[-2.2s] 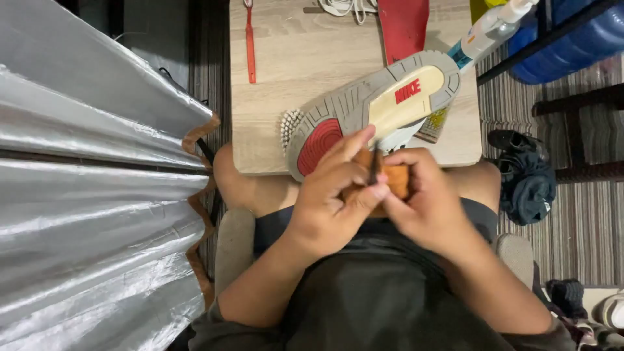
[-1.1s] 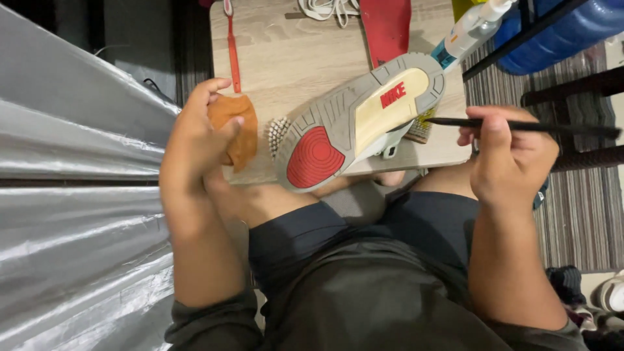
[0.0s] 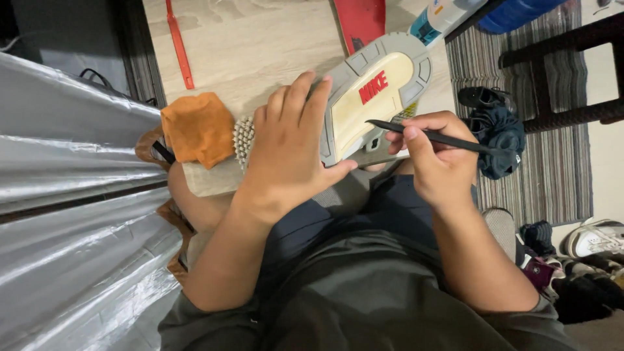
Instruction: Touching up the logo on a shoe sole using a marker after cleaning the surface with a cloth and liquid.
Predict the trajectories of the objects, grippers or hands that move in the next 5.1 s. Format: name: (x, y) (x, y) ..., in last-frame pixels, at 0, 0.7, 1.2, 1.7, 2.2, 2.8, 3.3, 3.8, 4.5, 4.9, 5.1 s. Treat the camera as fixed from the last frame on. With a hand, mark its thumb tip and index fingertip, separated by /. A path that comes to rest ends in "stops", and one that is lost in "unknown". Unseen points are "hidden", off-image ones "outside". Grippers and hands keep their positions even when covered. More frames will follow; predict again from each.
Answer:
black pen-like tool: (441, 138) (442, 140) (457, 127) (458, 191) (454, 167) (503, 131) (470, 142) (459, 148) (456, 153) (463, 145) (458, 149)
left hand: (352, 168)/(326, 82) (354, 166)/(327, 84) (353, 166)/(330, 84) (404, 224)/(388, 161) (348, 176)/(320, 87) (351, 175)/(327, 134) (354, 152)/(325, 78) (354, 151)/(335, 82) stops
right hand: (410, 127)/(408, 128) (415, 127)/(414, 127) (440, 122)/(434, 120) (422, 208)/(413, 201) (416, 166)/(412, 163) (469, 115)/(468, 115) (430, 120)/(432, 112) (420, 122)/(422, 115) (420, 127)/(420, 121) (435, 121)/(438, 114) (428, 126)/(430, 123)

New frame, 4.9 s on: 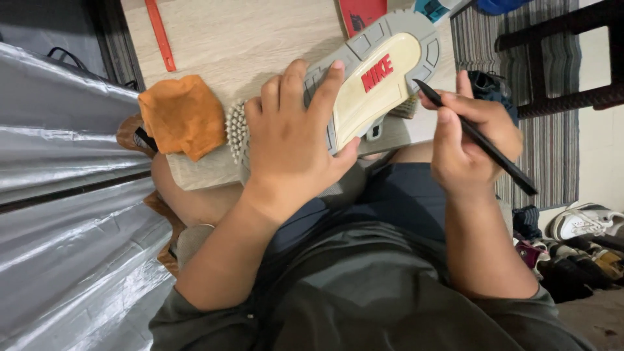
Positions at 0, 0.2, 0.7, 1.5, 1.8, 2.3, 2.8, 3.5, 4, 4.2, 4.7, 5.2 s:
black pen-like tool: (476, 137) (470, 141) (469, 134) (451, 128) (569, 136) (478, 132) (463, 150) (434, 147) (455, 138) (447, 144) stops
right hand: (446, 110)/(449, 102) (438, 115)/(440, 111) (438, 113)/(439, 102) (451, 157)/(462, 99) (582, 184)/(557, 112) (446, 111)/(437, 97) (433, 125)/(426, 107) (403, 120)/(404, 112) (421, 107)/(420, 105) (416, 113)/(419, 106) stops

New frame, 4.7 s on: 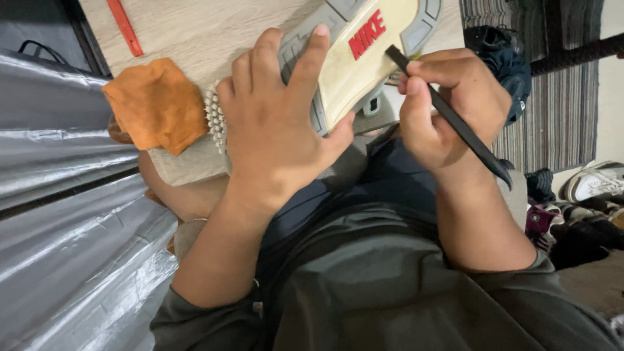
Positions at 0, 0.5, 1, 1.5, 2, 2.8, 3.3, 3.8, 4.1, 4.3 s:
black pen-like tool: (450, 115) (448, 115) (446, 119) (436, 114) (447, 116) (452, 116) (425, 126) (464, 118) (438, 117) (474, 124)
right hand: (416, 79)/(415, 75) (416, 82)/(418, 74) (414, 82)/(415, 76) (407, 77)/(408, 71) (421, 80)/(422, 73) (423, 82)/(430, 74) (406, 100)/(406, 88) (424, 96)/(427, 91) (405, 95)/(409, 88) (429, 96)/(434, 91)

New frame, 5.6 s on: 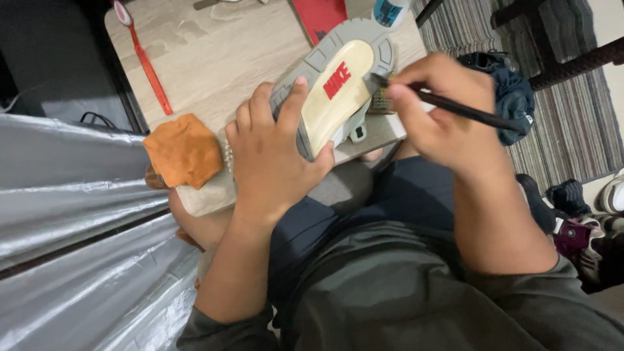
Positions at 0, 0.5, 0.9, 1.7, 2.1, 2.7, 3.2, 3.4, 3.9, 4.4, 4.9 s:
black pen-like tool: (447, 102) (449, 114) (460, 96) (418, 59) (420, 63) (432, 92) (440, 79) (440, 88) (419, 97) (431, 62) (438, 45)
right hand: (392, 85)/(396, 88) (400, 99)/(403, 113) (397, 74)/(402, 86) (357, 50)/(396, 67) (360, 48)/(397, 67) (370, 104)/(389, 107) (391, 78)/(382, 71) (391, 81)/(387, 76) (370, 94)/(377, 88) (388, 67)/(388, 65) (399, 63)/(390, 65)

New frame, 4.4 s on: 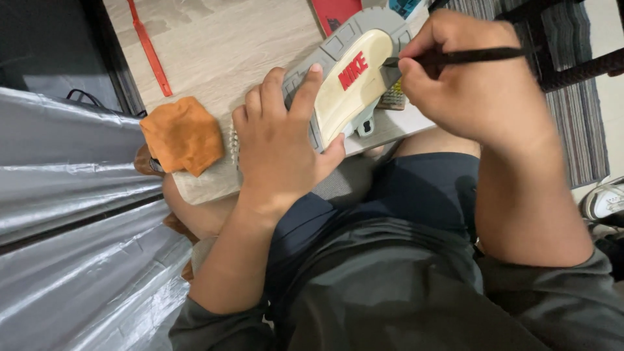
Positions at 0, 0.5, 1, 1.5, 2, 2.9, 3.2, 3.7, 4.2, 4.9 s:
black pen-like tool: (453, 58) (463, 40) (437, 47) (429, 56) (430, 85) (432, 39) (424, 86) (470, 68) (448, 46) (459, 84)
right hand: (408, 60)/(407, 58) (420, 57)/(410, 58) (400, 60)/(395, 64) (397, 56)/(402, 65) (403, 82)/(400, 89) (401, 69)/(386, 73) (395, 75)/(395, 75) (411, 65)/(424, 62) (394, 64)/(399, 67) (406, 73)/(416, 70)

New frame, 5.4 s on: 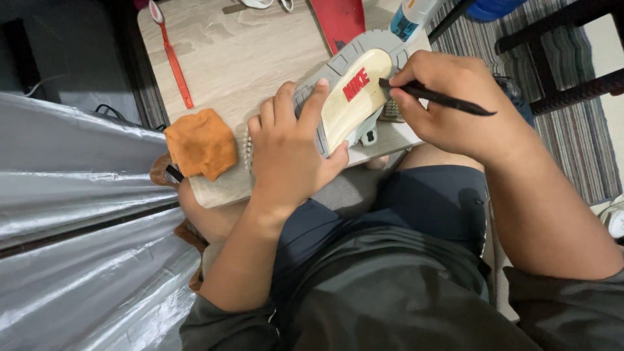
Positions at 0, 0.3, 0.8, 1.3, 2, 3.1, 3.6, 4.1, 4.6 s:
black pen-like tool: (437, 98) (449, 84) (442, 87) (473, 88) (443, 49) (443, 38) (444, 31) (452, 27) (474, 43)
right hand: (397, 93)/(398, 85) (404, 93)/(402, 93) (399, 91)/(395, 87) (412, 92)/(416, 91) (405, 66)/(401, 68) (406, 55)/(402, 56) (414, 47)/(412, 53) (425, 23)/(431, 42) (412, 38)/(421, 58)

